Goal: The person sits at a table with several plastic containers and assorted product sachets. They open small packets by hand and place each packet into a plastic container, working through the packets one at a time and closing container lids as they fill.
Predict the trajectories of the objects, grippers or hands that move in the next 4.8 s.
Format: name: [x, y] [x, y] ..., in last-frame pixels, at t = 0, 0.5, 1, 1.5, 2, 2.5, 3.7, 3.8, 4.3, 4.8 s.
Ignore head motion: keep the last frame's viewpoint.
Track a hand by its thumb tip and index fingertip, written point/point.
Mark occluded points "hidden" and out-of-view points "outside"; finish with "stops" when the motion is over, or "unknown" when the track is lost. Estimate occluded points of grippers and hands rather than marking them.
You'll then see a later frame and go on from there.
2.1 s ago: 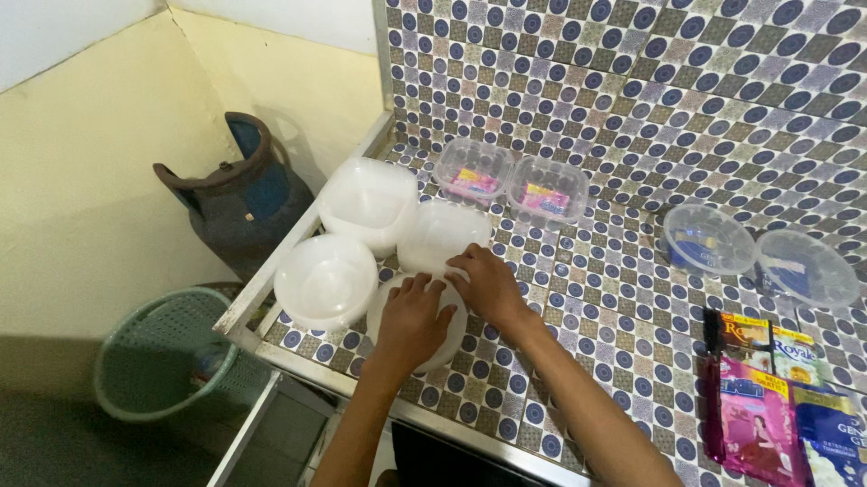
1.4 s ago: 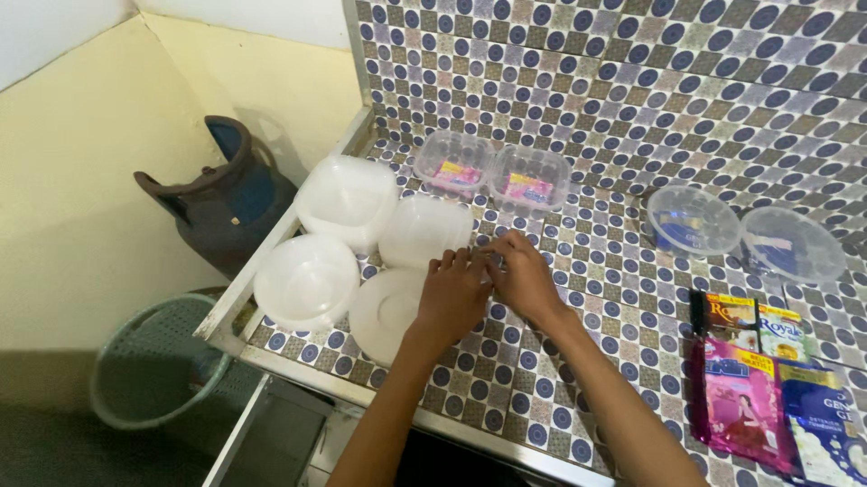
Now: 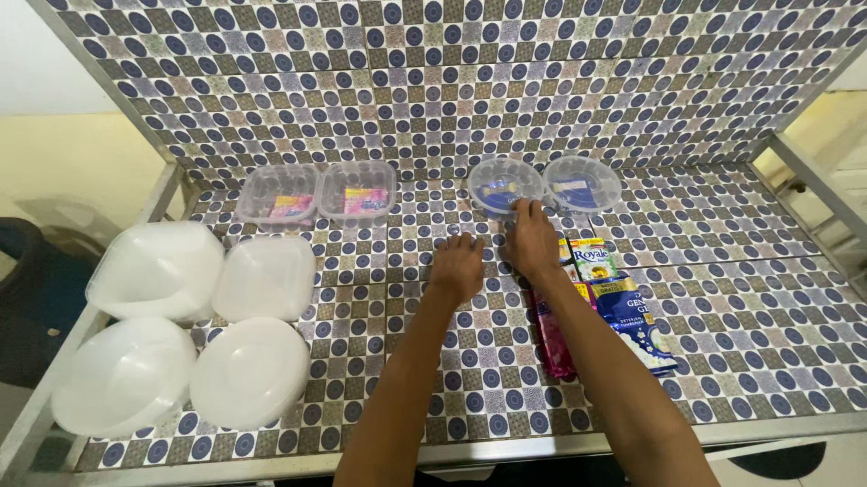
round clear plastic container: [505, 191] [494, 201] [454, 240] [450, 276] [448, 304] [445, 308] [444, 318] [444, 318] [443, 322] [441, 324]
round clear plastic lid: [507, 185] [494, 196] [454, 235] [449, 271] [448, 300] [445, 303] [444, 314] [444, 314] [442, 319] [440, 322]
blue detergent sachet: [500, 195] [489, 207] [453, 247] [449, 284] [447, 310] [449, 316] [440, 324] stops
left hand: [484, 262]/[486, 233] [481, 245]/[484, 217] [472, 275]/[467, 263] [460, 313]/[464, 294] [461, 338]/[457, 328] [448, 340]/[446, 335] [436, 364]/[443, 347] [444, 361]/[443, 348] [461, 354]/[454, 341] [451, 368]/[449, 344]
right hand: [501, 232]/[510, 196] [492, 224]/[490, 209] [478, 290]/[470, 268] [476, 335]/[467, 307] [466, 347]/[469, 330] [473, 331]/[516, 284] [486, 327]/[483, 306] [482, 333]/[486, 304] [468, 357]/[491, 302] [484, 339]/[480, 311]

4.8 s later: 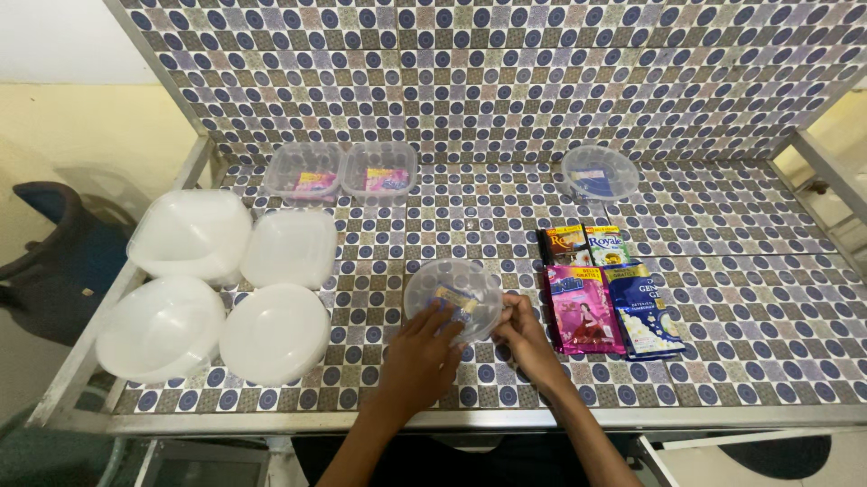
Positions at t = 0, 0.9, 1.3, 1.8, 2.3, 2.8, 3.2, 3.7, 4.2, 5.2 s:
left hand: [460, 347]/[459, 324] [474, 335]/[475, 316] [493, 344]/[485, 320] [469, 340]/[476, 316] [479, 341]/[470, 318] [464, 334]/[470, 313] [470, 342]/[471, 323] [459, 335]/[465, 311] [449, 343]/[468, 317] [479, 330]/[484, 311]
right hand: [493, 323]/[491, 295] [505, 313]/[491, 298] [499, 330]/[496, 298] [492, 329]/[490, 293] [490, 336]/[494, 295] [485, 334]/[488, 294] [490, 327]/[489, 297] [481, 341]/[484, 292] [495, 319]/[491, 299] [507, 312]/[496, 297]

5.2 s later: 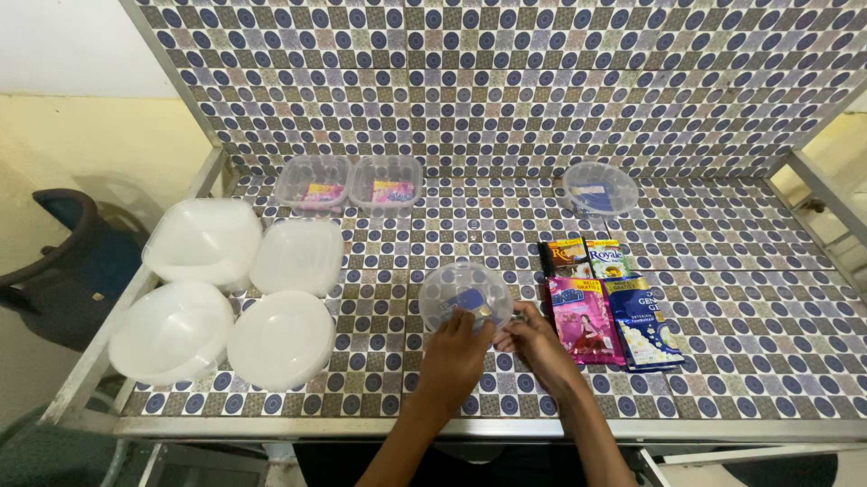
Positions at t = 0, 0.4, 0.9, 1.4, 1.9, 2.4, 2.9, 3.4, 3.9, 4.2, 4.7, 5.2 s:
left hand: [481, 342]/[486, 323] [506, 343]/[503, 326] [505, 345]/[498, 323] [501, 335]/[502, 313] [506, 341]/[500, 314] [491, 348]/[493, 319] [486, 341]/[485, 327] [496, 340]/[485, 327] [480, 339]/[482, 318] [486, 343]/[478, 318] [486, 342]/[483, 319] [472, 339]/[474, 319]
right hand: [509, 324]/[498, 310] [511, 330]/[506, 309] [512, 325]/[501, 309] [508, 320]/[503, 301] [514, 324]/[500, 312] [503, 342]/[504, 303] [503, 336]/[498, 311] [505, 340]/[503, 304] [503, 334]/[499, 308] [504, 332]/[498, 306] [500, 346]/[507, 300] [508, 319]/[497, 311]

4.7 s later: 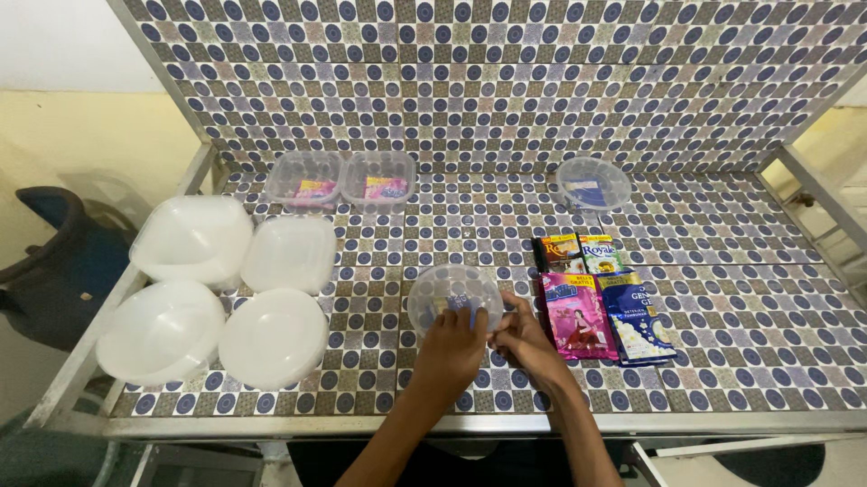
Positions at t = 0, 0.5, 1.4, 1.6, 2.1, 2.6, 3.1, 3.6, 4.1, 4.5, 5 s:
round clear plastic container: [455, 306] [455, 302] [454, 303] [455, 306] [457, 305] [457, 309] [459, 306] [458, 313] [462, 314] [484, 299] [487, 296]
round clear plastic lid: [455, 303] [455, 298] [453, 298] [453, 299] [457, 302] [455, 301] [459, 302] [453, 299] [415, 278] [407, 277] [398, 294]
blue detergent sachet: [452, 304] [456, 301] [453, 302] [455, 304] [457, 303] [460, 305] [453, 306] [463, 321] [453, 321] [469, 308] [474, 306]
left hand: [481, 338]/[478, 314] [467, 335]/[469, 315] [461, 337]/[467, 320] [458, 332]/[462, 322] [489, 343]/[475, 325] [471, 319]/[467, 319] [488, 346]/[471, 325] [461, 322]/[455, 319] [400, 288]/[399, 271] [388, 299]/[376, 270] [404, 325]/[374, 304]
right hand: [495, 341]/[501, 296] [503, 315]/[491, 307] [495, 325]/[489, 311] [495, 335]/[491, 302] [497, 331]/[494, 303] [493, 333]/[488, 307] [495, 329]/[495, 303] [501, 328]/[497, 315] [485, 352]/[492, 328] [484, 341]/[494, 331] [486, 324]/[486, 297]

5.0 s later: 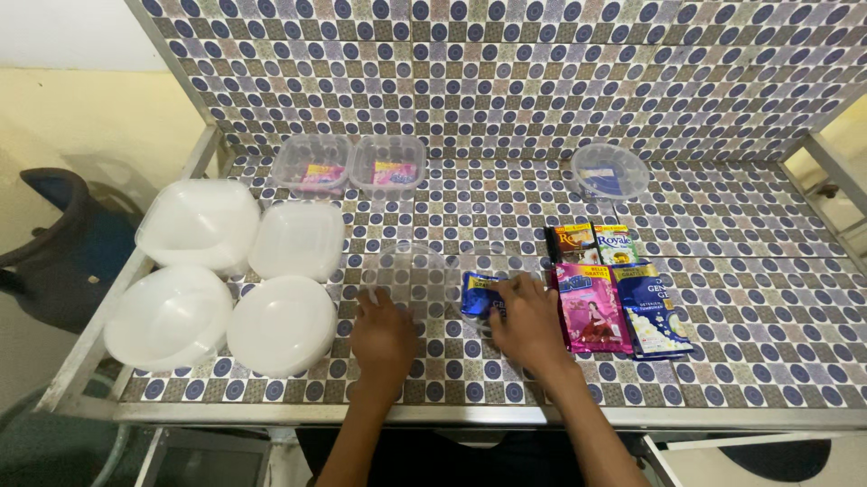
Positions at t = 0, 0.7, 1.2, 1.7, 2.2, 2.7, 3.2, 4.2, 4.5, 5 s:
round clear plastic container: [496, 285] [486, 278] stops
blue detergent sachet: [482, 295] [482, 280] [515, 268] [496, 295] [511, 296] [516, 307] [531, 317] [635, 308] [635, 306] [651, 311]
left hand: [411, 313]/[381, 291] [474, 295]/[453, 263] [496, 261]/[493, 274] [484, 284]/[484, 289] [498, 312]/[492, 309] [501, 316]/[501, 308] [514, 312]/[510, 320] [595, 373]/[592, 345] [587, 368]/[586, 343] [475, 334]/[485, 321]
right hand: [494, 313]/[494, 287] [501, 283]/[500, 275] [520, 263]/[527, 264] [502, 324]/[509, 304] [506, 338]/[507, 317] [513, 327]/[511, 321] [537, 328]/[535, 318] [650, 311]/[663, 295] [648, 311]/[665, 296] [547, 319]/[542, 298]

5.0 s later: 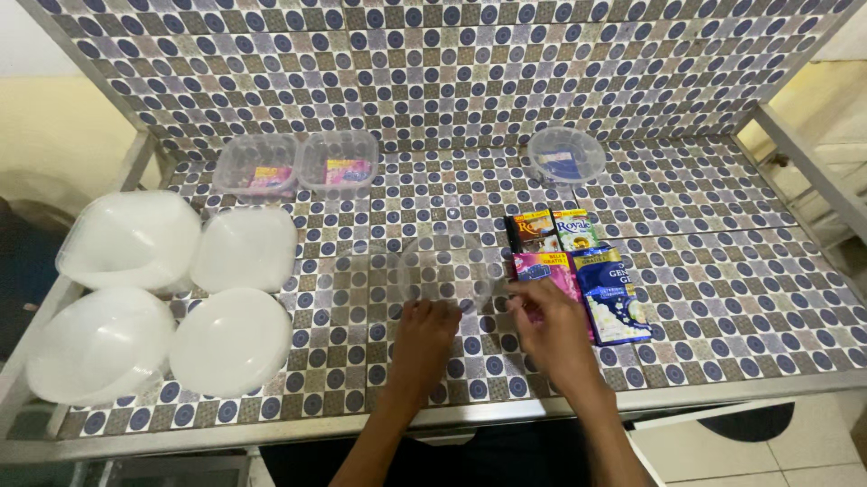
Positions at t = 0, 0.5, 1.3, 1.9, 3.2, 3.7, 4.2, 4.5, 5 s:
round clear plastic container: [448, 275] [455, 280] [456, 280] [469, 293] [407, 296] [311, 273] [173, 312] [140, 318] [138, 331]
left hand: [448, 328]/[456, 314] [451, 337]/[458, 322] [456, 337]/[461, 326] [472, 351]/[485, 332] [395, 360]/[402, 345] [328, 329]/[324, 319] [228, 357]/[219, 352] [208, 364]/[198, 361] [224, 362]/[214, 349]
right hand: [516, 308]/[510, 288] [500, 330]/[494, 309] [498, 331]/[493, 309] [495, 347]/[496, 336] [446, 348]/[446, 327] [348, 322]/[352, 298] [243, 349]/[236, 321] [222, 355]/[211, 326] [242, 355]/[225, 329]

